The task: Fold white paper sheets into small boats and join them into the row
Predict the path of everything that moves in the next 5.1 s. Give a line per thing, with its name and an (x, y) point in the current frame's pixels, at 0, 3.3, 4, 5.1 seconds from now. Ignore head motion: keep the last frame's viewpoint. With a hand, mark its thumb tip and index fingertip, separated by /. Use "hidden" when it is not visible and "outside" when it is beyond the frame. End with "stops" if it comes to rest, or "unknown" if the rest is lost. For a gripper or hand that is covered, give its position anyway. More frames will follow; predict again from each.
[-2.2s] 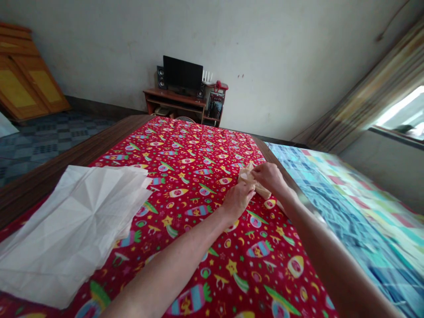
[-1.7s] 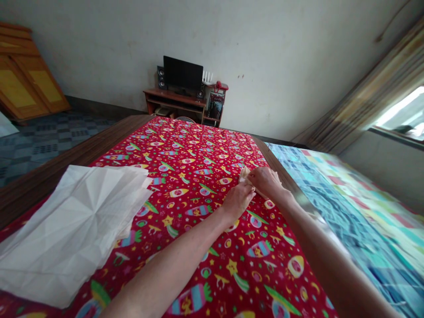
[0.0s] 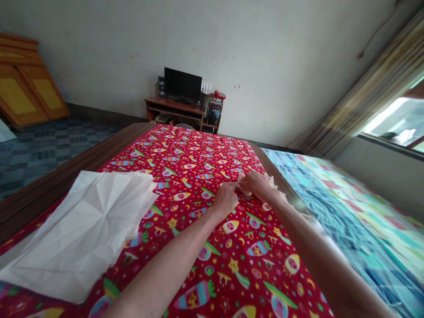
white paper sheet: (98, 223) (202, 215) (202, 219) (209, 230)
left hand: (233, 193)/(241, 185) (213, 244)/(216, 245) (173, 232)/(188, 228) (181, 243)/(181, 246)
right hand: (242, 182)/(247, 185) (226, 238)/(221, 221) (224, 237)/(217, 237) (230, 243)/(236, 257)

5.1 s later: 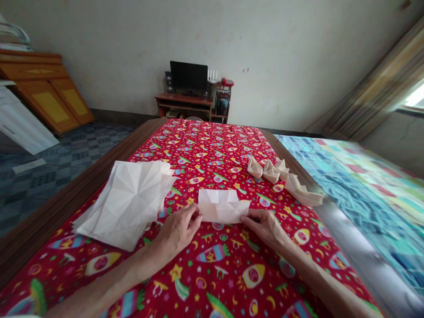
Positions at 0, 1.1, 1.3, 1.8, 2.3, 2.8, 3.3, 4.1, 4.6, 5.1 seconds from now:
left hand: (198, 216)/(198, 219) (200, 203)/(194, 213) (201, 206)/(194, 216) (201, 205)/(195, 215) (204, 204)/(206, 196) (220, 230)/(231, 217) (220, 233)/(232, 221) (216, 233)/(224, 220) (225, 214)/(230, 200) (215, 213)/(218, 196)
right hand: (241, 217)/(247, 229) (237, 207)/(244, 217) (237, 206)/(243, 216) (238, 205)/(241, 214) (238, 206)/(241, 215) (237, 206)/(240, 214) (240, 207)/(236, 203) (228, 223)/(226, 200) (231, 214)/(228, 196) (220, 242)/(218, 211)

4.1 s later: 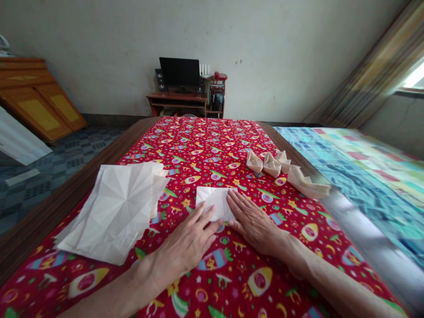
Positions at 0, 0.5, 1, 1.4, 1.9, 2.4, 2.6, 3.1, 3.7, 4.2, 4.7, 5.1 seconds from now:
white paper sheet: (217, 203) (222, 202) (221, 199) (219, 205) (218, 202) (218, 197) (218, 196) (215, 213) (220, 210) (217, 210) (218, 211) (220, 207)
left hand: (216, 236)/(224, 221) (225, 214)/(230, 199) (214, 214)/(217, 195) (203, 221)/(207, 199) (204, 221)/(210, 213) (207, 220)/(210, 208) (205, 216)/(210, 212) (200, 220)/(210, 213) (206, 228)/(210, 223) (208, 214)/(201, 225) (206, 213)/(203, 213) (218, 230)/(229, 217)
right hand: (229, 224)/(226, 199) (231, 213)/(227, 195) (221, 245)/(217, 212) (239, 242)/(233, 213) (228, 222)/(222, 217) (219, 219)/(217, 220) (216, 219)/(216, 217) (230, 229)/(218, 225) (242, 223)/(238, 226) (234, 211)/(240, 218) (234, 208)/(241, 217) (233, 207)/(240, 216)

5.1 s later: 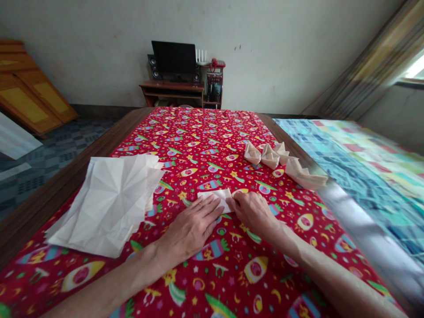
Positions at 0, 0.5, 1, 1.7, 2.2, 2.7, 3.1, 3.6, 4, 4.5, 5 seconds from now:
white paper sheet: (217, 199) (217, 199) (216, 198) (214, 201) (214, 203) (216, 203) (227, 187) (221, 201) stops
left hand: (215, 221)/(226, 209) (215, 226)/(228, 211) (217, 226)/(227, 213) (207, 228)/(220, 214) (193, 231)/(209, 218) (191, 228)/(204, 217) (184, 213)/(197, 192) (215, 226)/(217, 226) (213, 216)/(209, 223) (211, 212)/(207, 217) (212, 212)/(207, 217)
right hand: (230, 199)/(237, 207) (231, 199)/(238, 209) (228, 213)/(222, 210) (226, 228)/(222, 201) (229, 209)/(225, 190) (230, 207)/(237, 212) (246, 202)/(243, 204) (229, 224)/(230, 225) (234, 245)/(225, 235) (232, 234)/(226, 222) (232, 232)/(227, 222)

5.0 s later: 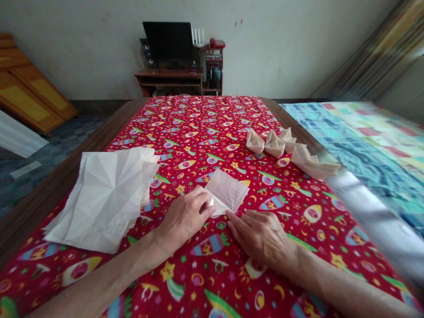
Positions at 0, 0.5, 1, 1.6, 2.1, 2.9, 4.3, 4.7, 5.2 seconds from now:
white paper sheet: (225, 193) (225, 193) (223, 192) (222, 193) (222, 194) (225, 201) (220, 202) (216, 201) (216, 199)
left hand: (212, 205)/(206, 211) (210, 203)/(211, 199) (215, 218)/(230, 207) (209, 233)/(221, 212) (199, 225)/(210, 215) (207, 203)/(217, 198) (198, 230)/(218, 219) (198, 233)/(221, 223) (201, 234)/(224, 220)
right hand: (233, 225)/(228, 215) (233, 223)/(231, 219) (233, 220)/(230, 216) (235, 223)/(232, 216) (237, 221)/(238, 222) (236, 211)/(231, 203) (231, 216)/(233, 223) (225, 208)/(232, 211) (223, 205)/(231, 209)

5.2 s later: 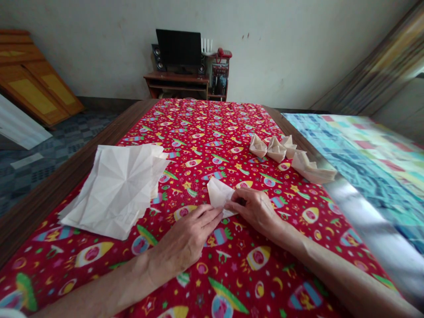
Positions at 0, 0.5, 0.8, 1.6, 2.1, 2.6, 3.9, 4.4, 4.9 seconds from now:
left hand: (206, 227)/(229, 215) (208, 231)/(226, 219) (207, 231)/(226, 218) (199, 233)/(225, 220) (206, 209)/(227, 206) (216, 206)/(230, 199) (218, 192)/(222, 181) (195, 215)/(219, 204) (194, 226)/(218, 222)
right hand: (227, 202)/(234, 206) (228, 203)/(236, 206) (232, 200)/(234, 199) (238, 246)/(230, 213) (240, 232)/(230, 216) (232, 214)/(234, 215) (233, 211)/(222, 201) stops

